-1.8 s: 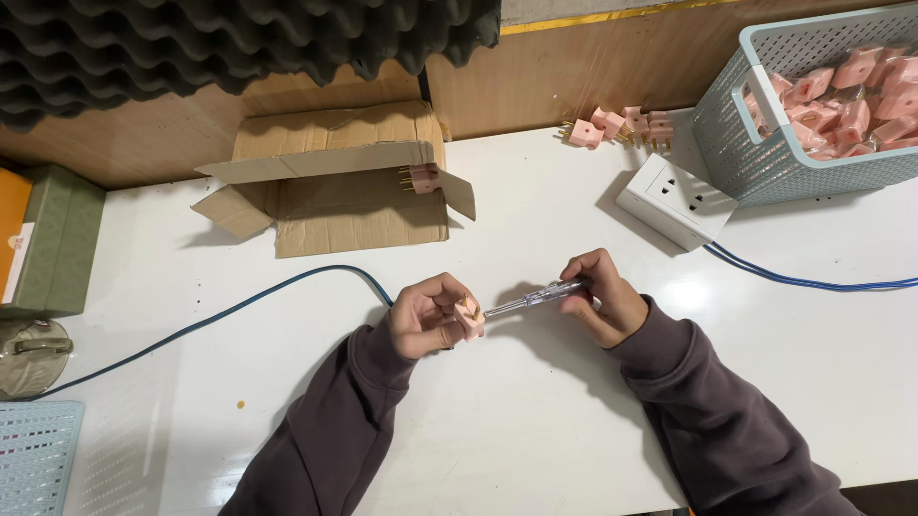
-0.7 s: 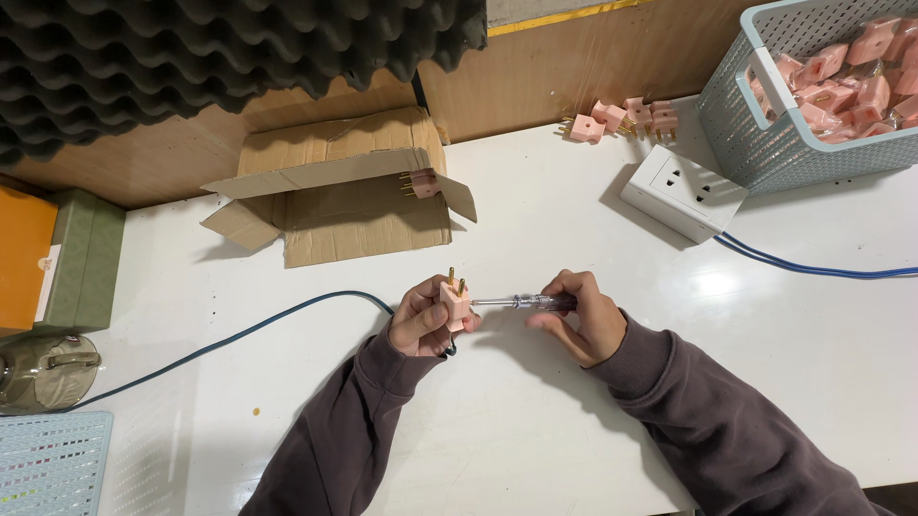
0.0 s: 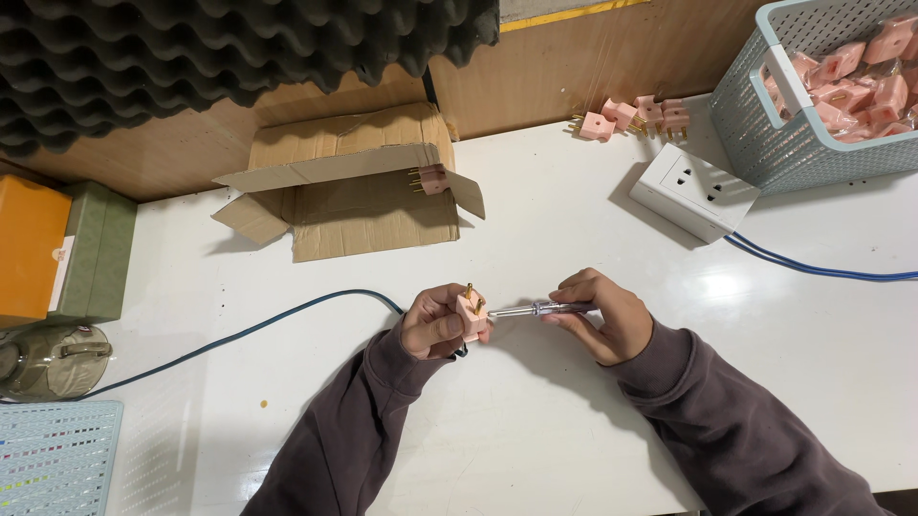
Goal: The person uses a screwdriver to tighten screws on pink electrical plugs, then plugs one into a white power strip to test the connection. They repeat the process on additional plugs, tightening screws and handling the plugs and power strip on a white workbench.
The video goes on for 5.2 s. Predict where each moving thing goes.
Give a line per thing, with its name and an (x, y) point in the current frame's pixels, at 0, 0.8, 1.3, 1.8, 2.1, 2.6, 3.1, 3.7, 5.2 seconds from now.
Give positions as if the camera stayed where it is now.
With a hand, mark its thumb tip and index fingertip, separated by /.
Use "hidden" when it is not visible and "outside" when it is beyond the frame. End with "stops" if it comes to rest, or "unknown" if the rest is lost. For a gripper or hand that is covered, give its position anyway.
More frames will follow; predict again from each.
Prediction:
pink two-pin plug with cord: (472, 314) (460, 349) (451, 355) (436, 367) (443, 370) (449, 361) (460, 348) (469, 355) (515, 304)
clear-handled screwdriver: (541, 308) (539, 342) (534, 349) (530, 363) (526, 364) (530, 354) (541, 335) (537, 341) (554, 284)
left hand: (462, 322)/(479, 302) (466, 359)/(468, 340) (463, 371)/(459, 350) (438, 383)/(438, 362) (445, 381)/(449, 368) (450, 361)/(455, 355) (472, 357)/(468, 342) (473, 354)/(478, 350) (506, 316)/(512, 290)
right hand: (551, 314)/(559, 300) (559, 331)/(564, 328) (547, 347)/(552, 337) (548, 360)/(547, 352) (549, 359)/(549, 357) (553, 349)/(549, 348) (552, 334)/(556, 325) (544, 345)/(543, 342) (529, 317)/(531, 298)

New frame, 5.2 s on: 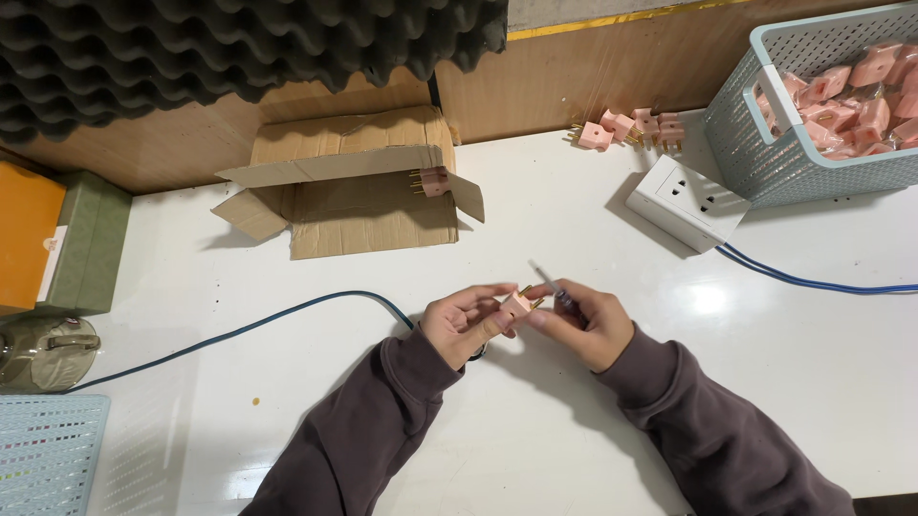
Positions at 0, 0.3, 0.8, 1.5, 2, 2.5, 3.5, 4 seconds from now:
pink two-pin plug with cord: (516, 307) (518, 306) (526, 329) (538, 313) (482, 276) (477, 274) (492, 275) (496, 272)
clear-handled screwdriver: (555, 288) (561, 290) (571, 321) (583, 318) (556, 284) (545, 308) (555, 312) (544, 300)
left hand: (508, 318)/(513, 292) (519, 328)/(515, 290) (511, 318)/(514, 316) (520, 324)/(523, 309) (493, 298)/(478, 280) (479, 284)/(479, 279) (496, 294)/(488, 289) (497, 293)/(495, 288)
right hand: (530, 320)/(531, 301) (532, 308)/(534, 306) (539, 331)/(527, 309) (538, 326)/(548, 316) (572, 302)/(565, 290) (545, 314)/(544, 303) (557, 317)/(552, 307) (559, 305)/(553, 302)

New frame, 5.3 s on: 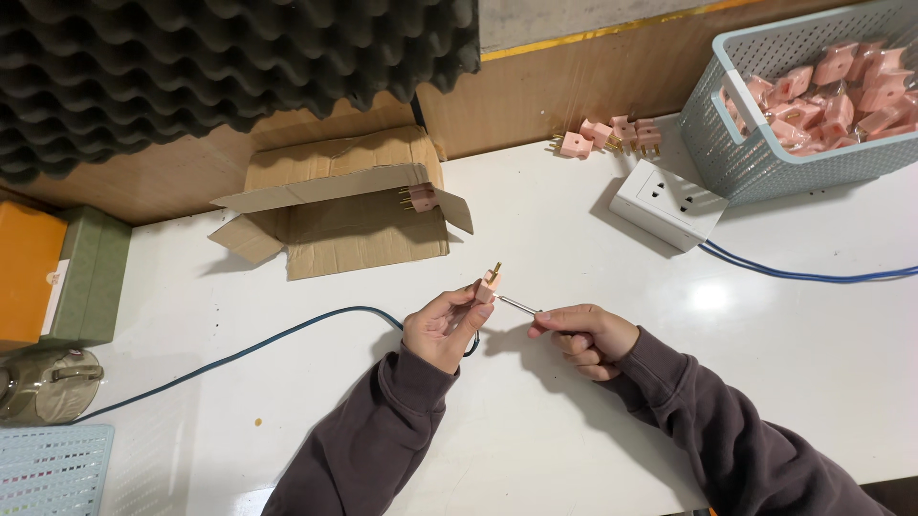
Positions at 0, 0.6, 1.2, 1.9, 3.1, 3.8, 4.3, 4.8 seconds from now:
left hand: (490, 310)/(484, 300) (476, 300)/(474, 290) (474, 296)/(476, 287) (476, 296)/(476, 290) (480, 303)/(474, 302) stops
right hand: (544, 316)/(532, 337) (544, 305)/(540, 298) (539, 314)/(538, 306) (541, 316)/(539, 306) (548, 313)/(550, 309) (544, 319)/(551, 308) (540, 319)/(544, 320) (533, 310)/(533, 306)

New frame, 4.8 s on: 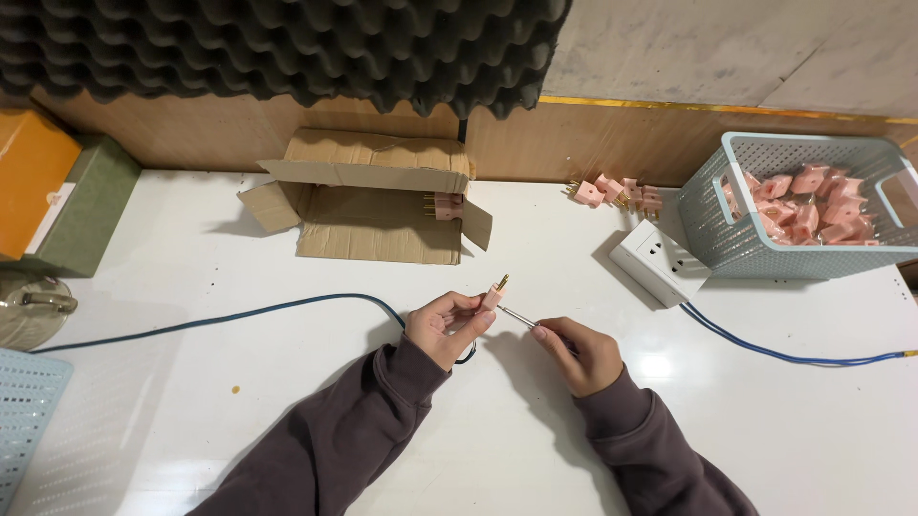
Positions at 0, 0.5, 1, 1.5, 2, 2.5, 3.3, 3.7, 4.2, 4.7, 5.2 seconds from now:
pink two-pin plug with cord: (492, 298) (491, 298) (497, 302) (498, 303) (496, 272) (548, 236) (455, 280) (458, 290) (485, 257) (468, 238) (481, 243)
clear-handled screwdriver: (534, 325) (539, 327) (541, 338) (537, 333) (572, 270) (559, 258) (551, 241) stops
white power strip: (661, 262) (661, 262) (661, 262) (661, 262) (661, 262) (661, 262) (655, 257) (652, 260) (627, 246) (514, 322) (506, 328)
left hand: (494, 318)/(485, 310) (487, 317)/(480, 319) (490, 322)/(482, 317) (491, 323)/(483, 313) (508, 295)/(479, 266) (538, 251)/(538, 232) (461, 300)/(435, 273) (463, 311)/(441, 286) (486, 275)/(469, 247) (472, 255)/(453, 227) (474, 259)/(471, 229)
right hand: (537, 331)/(535, 328) (546, 333)/(548, 320) (544, 348)/(538, 347) (543, 338)/(535, 352) (580, 284)/(579, 263) (568, 268)/(566, 254) (649, 282)/(683, 226) (638, 284)/(658, 239) (606, 275)/(626, 222) (511, 352)/(502, 301) (510, 368)/(522, 278)

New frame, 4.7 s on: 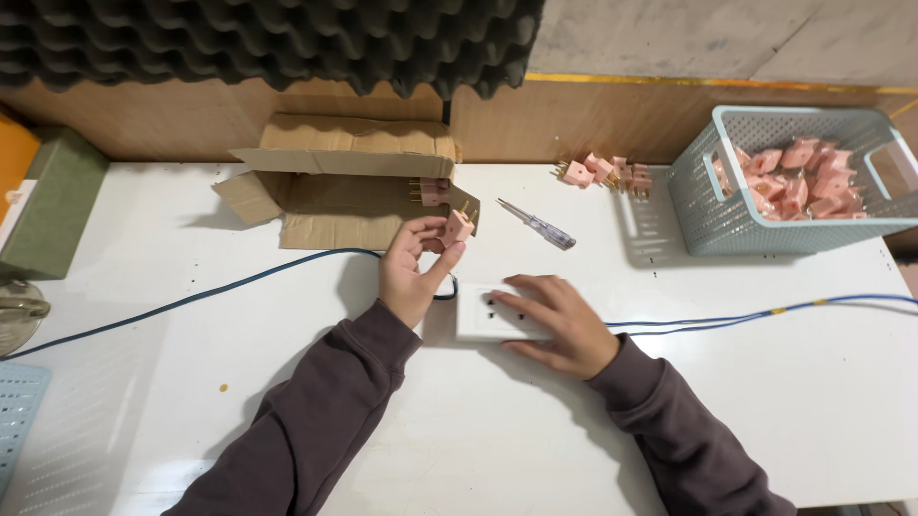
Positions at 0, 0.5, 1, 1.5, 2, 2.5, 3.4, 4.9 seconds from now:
pink two-pin plug with cord: (458, 228) (463, 234) (490, 286) (482, 302) (488, 305) (493, 308) (492, 304) (487, 310)
left hand: (462, 246)/(441, 217) (464, 251)/(460, 220) (488, 301)/(506, 285) (480, 309)/(481, 306) (499, 315)/(524, 291) (493, 316)/(508, 237) (487, 359)/(463, 284) (349, 274)/(386, 328)
right hand: (504, 343)/(494, 292) (504, 358)/(514, 268) (511, 349)/(518, 282) (509, 348)/(515, 283) (503, 357)/(512, 287) (499, 315)/(492, 294) (495, 315)/(487, 292) (605, 261)/(582, 323)

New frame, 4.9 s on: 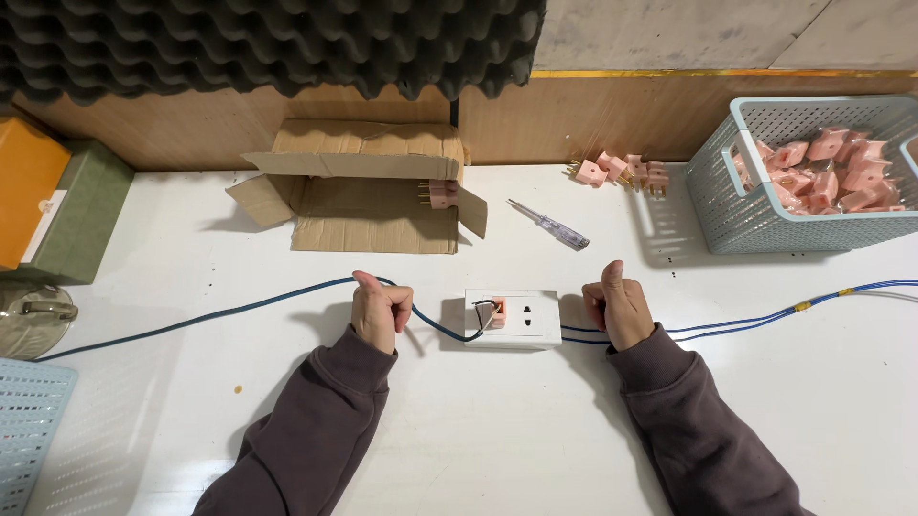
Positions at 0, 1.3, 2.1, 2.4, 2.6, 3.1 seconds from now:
left hand: (357, 276)/(395, 330) (398, 266)/(410, 265) (390, 253)/(414, 268) stops
right hand: (618, 259)/(596, 325) (607, 253)/(586, 282) stops

